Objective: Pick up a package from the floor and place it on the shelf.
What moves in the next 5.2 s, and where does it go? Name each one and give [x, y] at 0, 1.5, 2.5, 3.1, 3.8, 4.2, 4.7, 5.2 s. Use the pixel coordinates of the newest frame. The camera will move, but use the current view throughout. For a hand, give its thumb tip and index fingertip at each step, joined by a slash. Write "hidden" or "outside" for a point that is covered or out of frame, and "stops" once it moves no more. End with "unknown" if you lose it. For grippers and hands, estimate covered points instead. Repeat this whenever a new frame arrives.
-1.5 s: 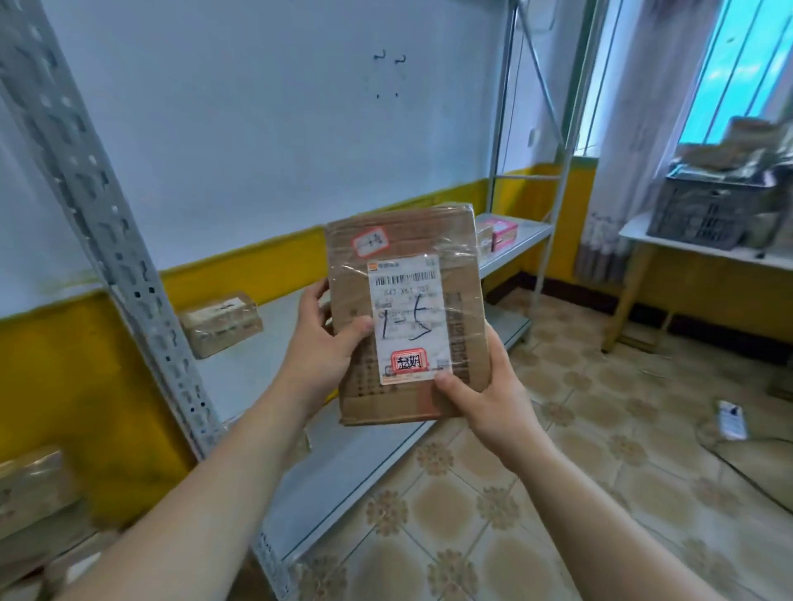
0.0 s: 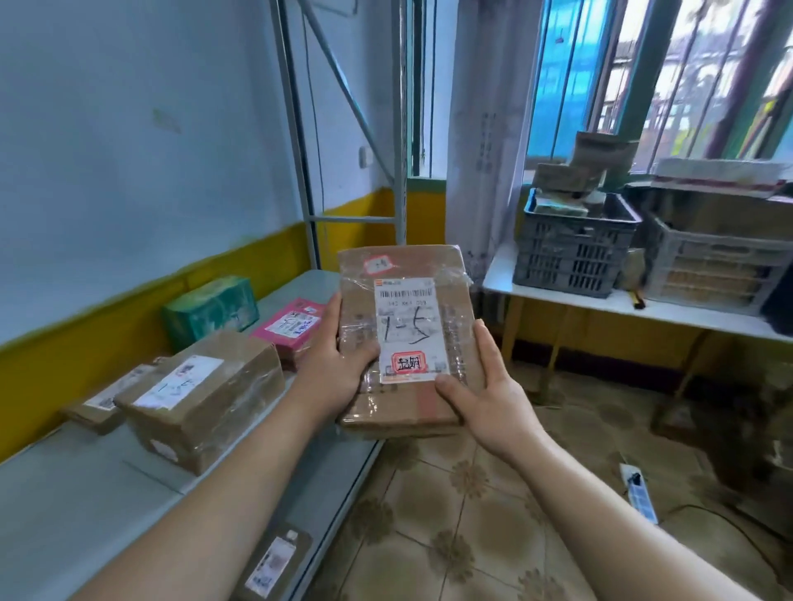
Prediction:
brown cardboard box with white label and red stickers: [408, 338] [358, 246] [341, 243] [333, 240] [318, 240] [310, 240] stops
left hand: [384, 337]/[343, 282] [343, 263]/[320, 252] [312, 301]/[287, 301] [310, 300]/[287, 301] [310, 298]/[287, 301] [313, 296]/[287, 302] [312, 299]/[287, 303] [288, 290]/[254, 280]
right hand: [436, 371]/[481, 313] [366, 253]/[372, 240] [326, 266]/[310, 258] [311, 265]/[306, 258] [298, 272]/[285, 263] [291, 269]/[278, 262] [293, 261]/[280, 257] [256, 262]/[235, 256]

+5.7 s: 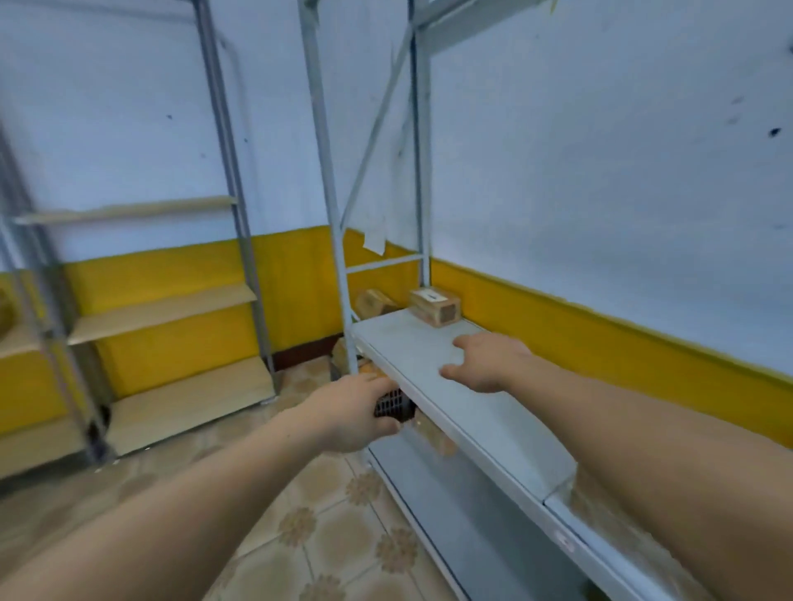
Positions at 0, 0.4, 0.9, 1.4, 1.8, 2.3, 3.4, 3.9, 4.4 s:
cardboard box with crossed yellow tape: hidden [325, 417] [325, 417] [325, 417] [325, 417] [325, 417] [325, 416] [312, 398] [294, 313]
left hand: [405, 419]/[404, 377] [315, 353]/[313, 329] [256, 325]/[256, 310] [254, 310]/[258, 303] [257, 306]/[258, 304] [272, 314]/[280, 315] [316, 402]/[320, 398] [297, 384]/[302, 381] [283, 298]/[290, 296]
right hand: [436, 364]/[454, 335] [335, 319]/[347, 301] [275, 302]/[288, 295] [276, 303]/[289, 301] [277, 302]/[288, 306] [293, 314]/[302, 323] [331, 413]/[346, 421] [316, 394]/[328, 401] [281, 313]/[298, 315]

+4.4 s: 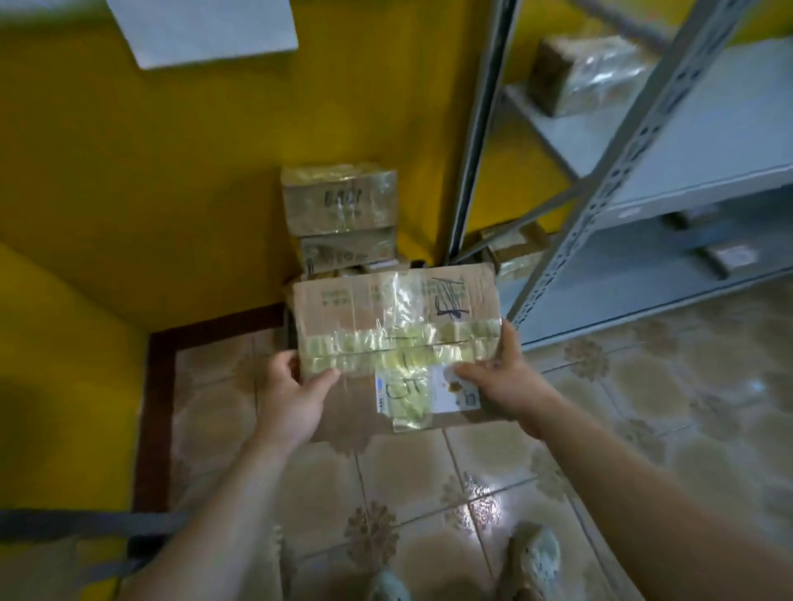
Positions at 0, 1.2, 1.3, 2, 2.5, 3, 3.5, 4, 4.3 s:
cardboard box with crossed yellow tape: [399, 347] hidden hidden outside outside outside outside outside outside
left hand: [336, 363]/[302, 347] outside outside outside outside outside outside outside outside

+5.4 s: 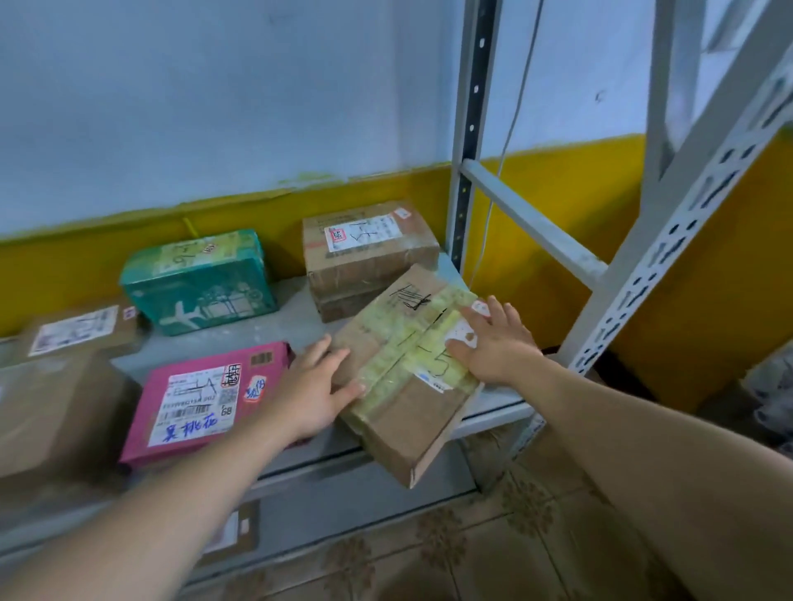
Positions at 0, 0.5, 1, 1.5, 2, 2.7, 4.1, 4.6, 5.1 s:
cardboard box with crossed yellow tape: [409, 369] [416, 378] [417, 357] [419, 345] [420, 345] [423, 346] hidden hidden hidden
left hand: [363, 380]/[346, 340] [359, 364]/[343, 327] [363, 367]/[347, 329] [384, 372]/[357, 331] [285, 392]/[249, 364] [285, 388]/[250, 362] unknown
right hand: [447, 338]/[463, 301] [453, 364]/[495, 335] [422, 355]/[444, 320] [417, 341]/[437, 301] [393, 346]/[407, 303] [396, 346]/[412, 304] unknown

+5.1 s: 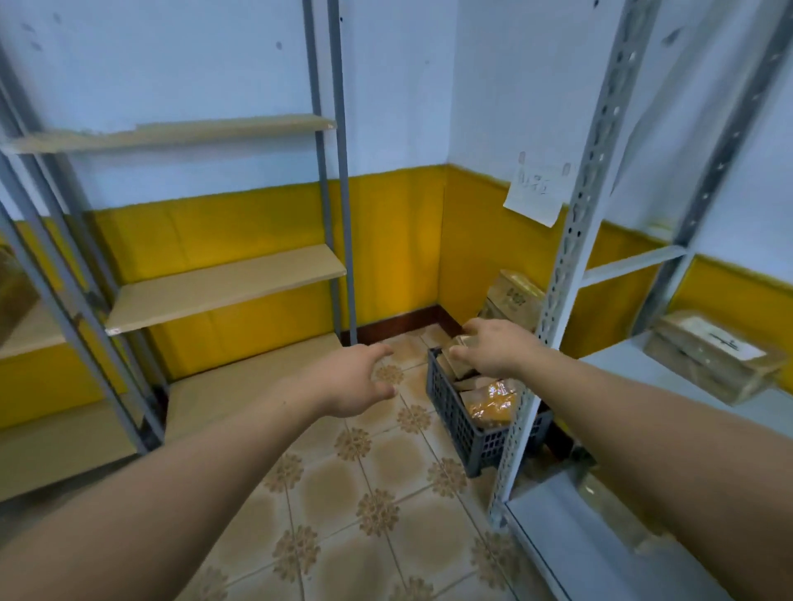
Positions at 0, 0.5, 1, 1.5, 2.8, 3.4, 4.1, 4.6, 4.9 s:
clear-taped cardboard box with yellowish label: [517, 299] [517, 299] [517, 299] [521, 304] [525, 276] [514, 239] [427, 316] [295, 500] outside
left hand: [399, 382]/[392, 338] [406, 277]/[407, 261] [436, 250]/[446, 240] [484, 262]/[492, 257] [496, 232]/[498, 217] [472, 198]/[471, 194] [390, 255]/[400, 251] [323, 370]/[345, 364] [409, 520]/[470, 555]
right hand: [448, 344]/[467, 317] [452, 266]/[469, 254] [492, 260]/[509, 263] [532, 280]/[545, 285] [521, 252]/[557, 246] [478, 203]/[508, 187] [358, 248]/[341, 252] [225, 392]/[50, 451] outside

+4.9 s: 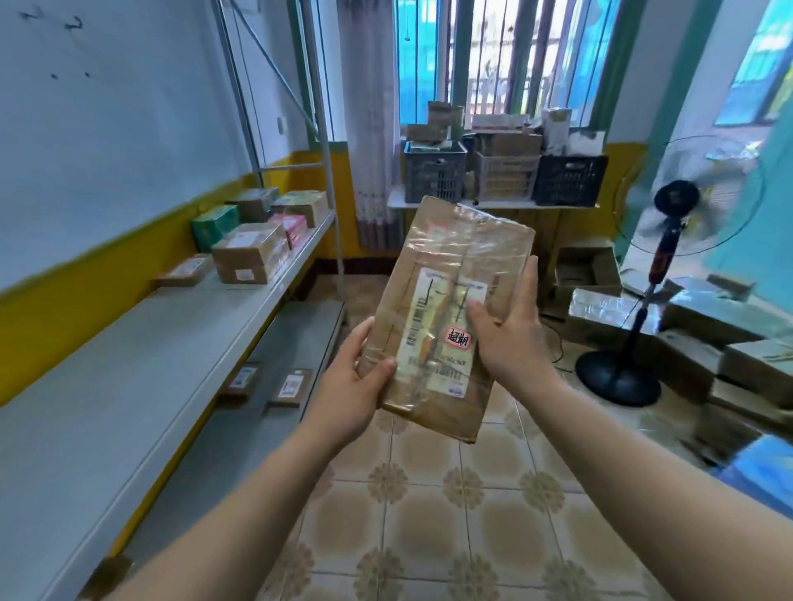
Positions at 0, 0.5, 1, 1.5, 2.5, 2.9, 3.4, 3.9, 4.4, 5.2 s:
clear-taped cardboard box with yellowish label: [446, 318] [469, 248] [416, 236] [372, 229] [328, 283] [316, 315] [306, 334] [301, 332] [281, 332] [267, 335]
left hand: [392, 357]/[378, 313] [434, 267]/[425, 244] [399, 244]/[388, 227] [355, 238]/[349, 227] [325, 294]/[308, 294] [313, 323]/[295, 326] [292, 339]/[277, 339] [297, 366]/[281, 371] stops
right hand: [469, 294]/[536, 248] [484, 236]/[526, 209] [425, 224]/[445, 206] [380, 218]/[387, 205] [329, 271]/[327, 264] [319, 305]/[312, 296] [313, 325]/[308, 316] [302, 341]/[289, 332] [281, 341]/[269, 332] [266, 344]/[254, 336]

